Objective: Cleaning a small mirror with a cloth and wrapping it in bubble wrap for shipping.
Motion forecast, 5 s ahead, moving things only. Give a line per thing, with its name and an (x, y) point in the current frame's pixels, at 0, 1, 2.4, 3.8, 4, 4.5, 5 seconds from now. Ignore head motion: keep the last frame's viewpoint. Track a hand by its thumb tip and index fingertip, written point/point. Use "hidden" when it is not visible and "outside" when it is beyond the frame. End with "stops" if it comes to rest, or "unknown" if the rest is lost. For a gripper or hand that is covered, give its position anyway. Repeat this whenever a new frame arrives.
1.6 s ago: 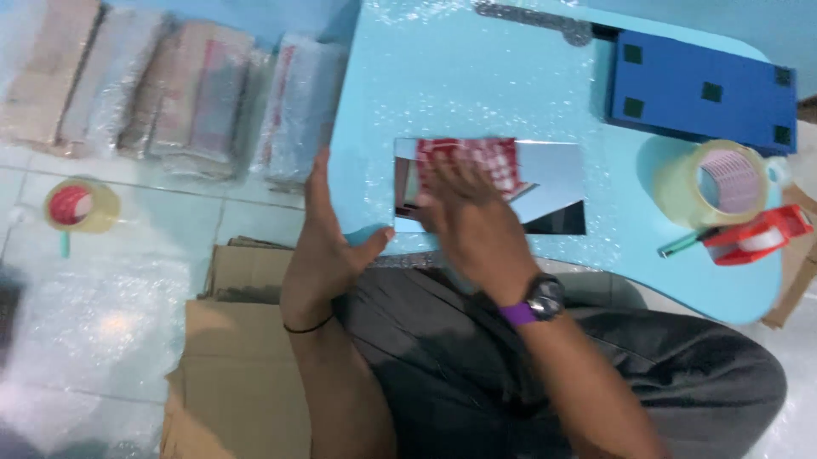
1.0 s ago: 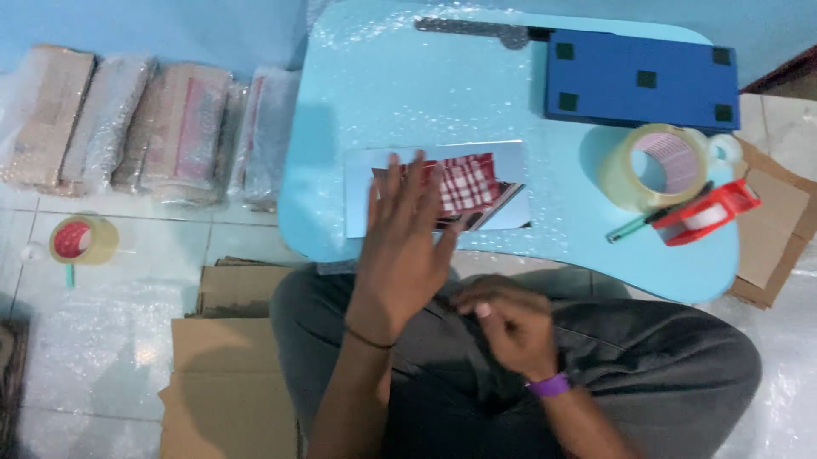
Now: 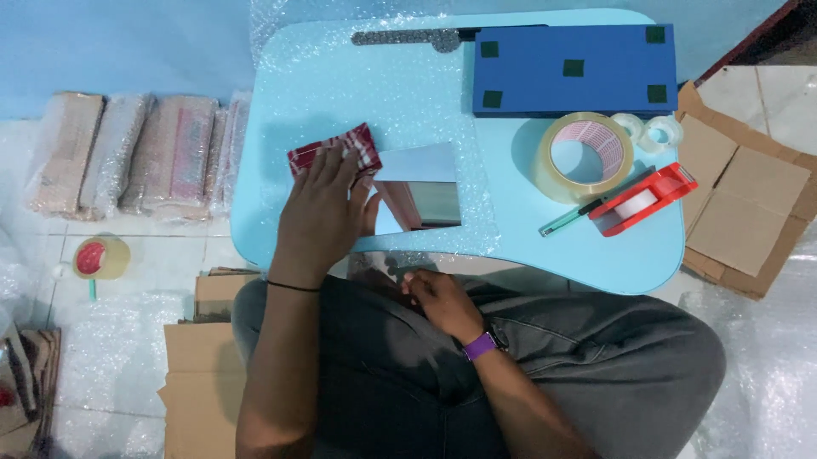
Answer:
red and white checked cloth: (334, 157) (349, 161) (304, 186) (302, 227) (300, 244) (333, 243) (390, 237)
left hand: (374, 181)/(356, 154) (399, 183)/(377, 152) (291, 188)/(290, 182) (282, 223)/(281, 217) (280, 239)/(284, 238) (315, 237)/(314, 230) (388, 231)/(378, 220)
right hand: (412, 277)/(408, 299) (407, 272)/(403, 280) (395, 274)/(403, 284) (400, 277)/(402, 285) (396, 275)/(407, 285) (399, 273)/(407, 286) (411, 276)/(405, 283)

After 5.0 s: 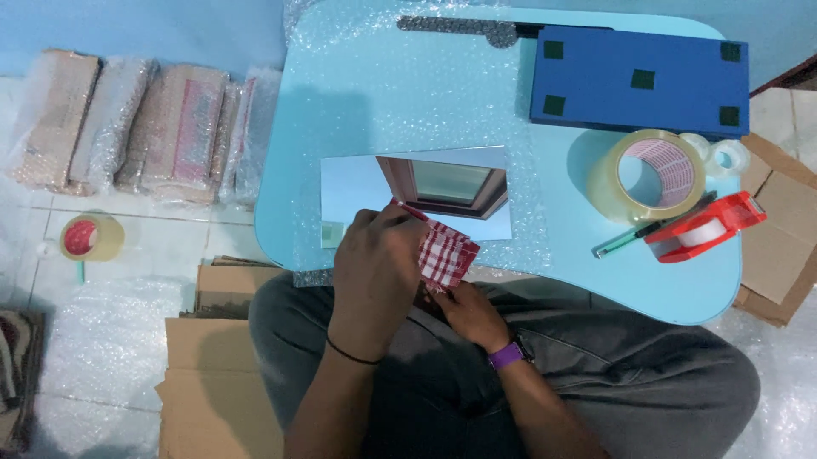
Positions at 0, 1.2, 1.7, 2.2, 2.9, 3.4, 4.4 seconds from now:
red and white checked cloth: (434, 247) (507, 192) (479, 186) (477, 172) (386, 160) (342, 176) (404, 175)
left hand: (432, 241)/(422, 227) (490, 180)/(506, 166) (309, 188)/(275, 150) (287, 177)/(263, 155) (299, 181)/(282, 162) (314, 188)/(280, 158) (318, 184)/(278, 154)
right hand: (437, 284)/(428, 289) (436, 283)/(428, 291) (482, 205)/(482, 164) (426, 198)/(463, 150) (327, 197)/(375, 138) (306, 223)/(330, 158) (371, 209)/(395, 143)

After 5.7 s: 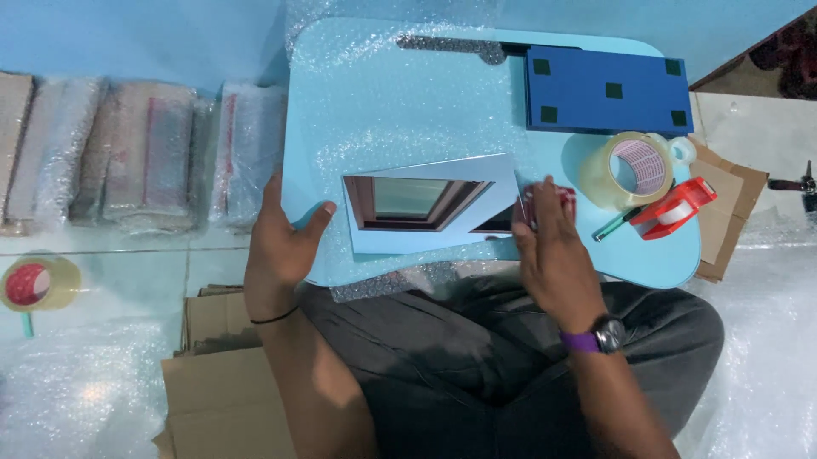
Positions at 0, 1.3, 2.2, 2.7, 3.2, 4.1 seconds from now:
small rectangular mirror with blue back: (434, 205) (437, 208) (470, 165) (471, 148) (451, 155) (438, 184)
red and white checked cloth: (546, 214) (616, 252) stops
left hand: (336, 195)/(284, 163) (350, 195)/(339, 190) (372, 172)/(349, 130) (341, 169)/(337, 109) (323, 195)/(325, 137) (309, 248)/(320, 201)
right hand: (515, 221)/(538, 178) (529, 171)/(522, 196) (592, 168)/(573, 140) (586, 170)/(576, 132) (564, 174)/(560, 138) (538, 209)/(533, 173)

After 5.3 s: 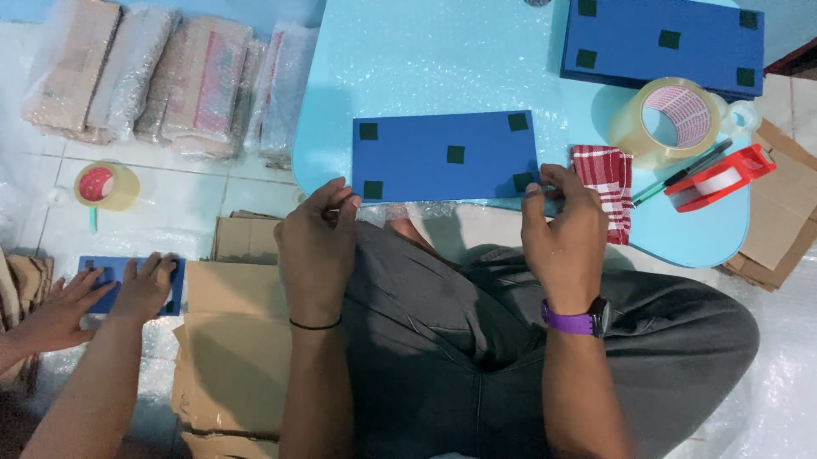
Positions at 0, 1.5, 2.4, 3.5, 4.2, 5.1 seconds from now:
small rectangular mirror with blue back: (446, 157) (435, 164) (437, 162) (443, 147) (444, 132) (443, 147)
left hand: (353, 199)/(338, 184) (353, 168)/(342, 154) (346, 170)/(338, 158) (333, 151)/(332, 141) (340, 140)/(335, 127) (348, 157)/(349, 151)
right hand: (536, 187)/(546, 167) (526, 160)/(530, 150) (522, 157)/(532, 143) (546, 142)/(545, 124) (539, 123)/(548, 106) (519, 138)/(537, 117)

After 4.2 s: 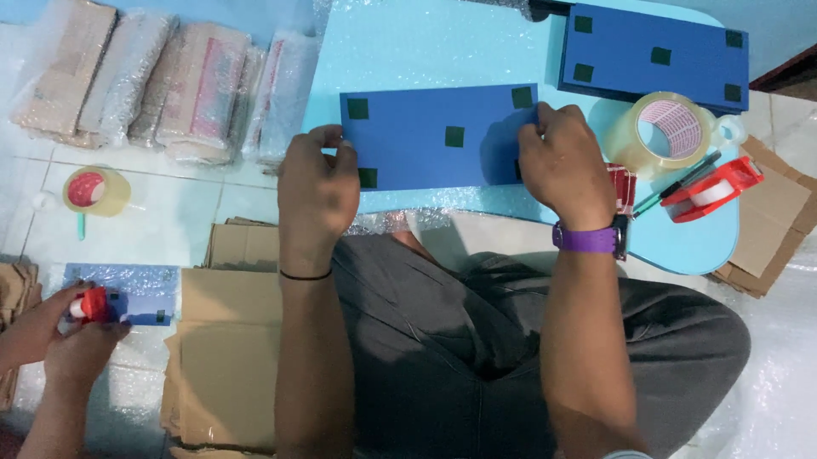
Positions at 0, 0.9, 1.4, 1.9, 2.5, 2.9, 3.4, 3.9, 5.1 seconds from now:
small rectangular mirror with blue back: (442, 138) (439, 152) (435, 158) stops
red and white checked cloth: (618, 198) (618, 198) (618, 198) (596, 196) (461, 155) (454, 144) (393, 173) (386, 181) (392, 146)
left hand: (336, 144)/(330, 130) (343, 161)/(344, 154) (338, 161)/(330, 138) (318, 187)/(299, 159) (315, 180)/(300, 157) (310, 177)/(300, 151) (315, 182)/(300, 156) (311, 184)/(298, 161) (308, 187)/(288, 161)
right hand: (536, 131)/(543, 114) (514, 145)/(532, 124) (547, 165)/(565, 119) (610, 247)/(593, 185) (423, 181)/(459, 144) (402, 168)/(449, 133) (336, 218)/(371, 163) (366, 214)/(352, 180) (381, 171)/(361, 169)

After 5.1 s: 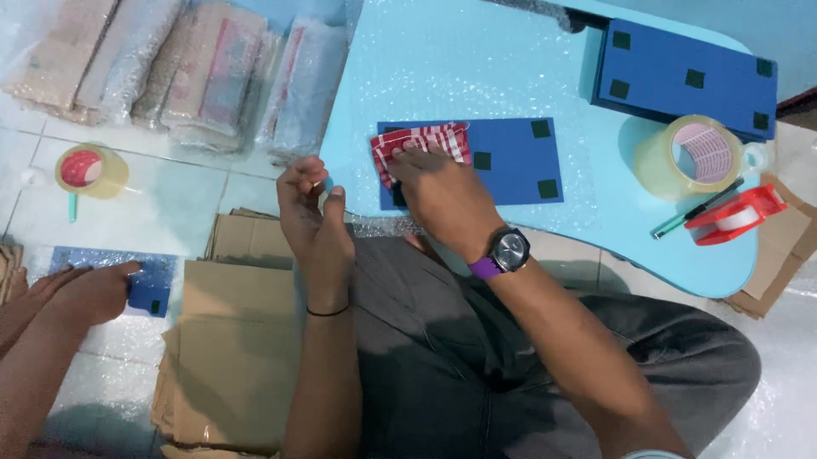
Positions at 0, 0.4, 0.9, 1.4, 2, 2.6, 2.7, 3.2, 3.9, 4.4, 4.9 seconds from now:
red and white checked cloth: (420, 150) (417, 168) (620, 117) (601, 131) (602, 157) stops
clear bubble wrap sheet: (472, 89) (472, 89) (472, 89) (472, 89) (465, 102) (469, 103) (468, 104) (487, 105) (484, 102) (487, 107) (550, 128)
left hand: (338, 186)/(319, 158) (345, 191)/(335, 174) (346, 194)/(333, 160) (409, 243)/(403, 191) (401, 200)/(395, 195) (421, 214)/(418, 185) (460, 238)/(470, 205) (482, 253)/(478, 205) (433, 222)/(400, 174) (487, 265)/(468, 207) (753, 301)/(794, 234)
right hand: (409, 175)/(389, 172) (417, 190)/(399, 188) (619, 145)/(597, 117) (591, 145)/(585, 132) (513, 216)/(510, 200) (512, 195)/(512, 185) (511, 196)/(513, 183) (518, 236)/(521, 206) (503, 235)/(525, 191) (648, 266)/(696, 228) outside

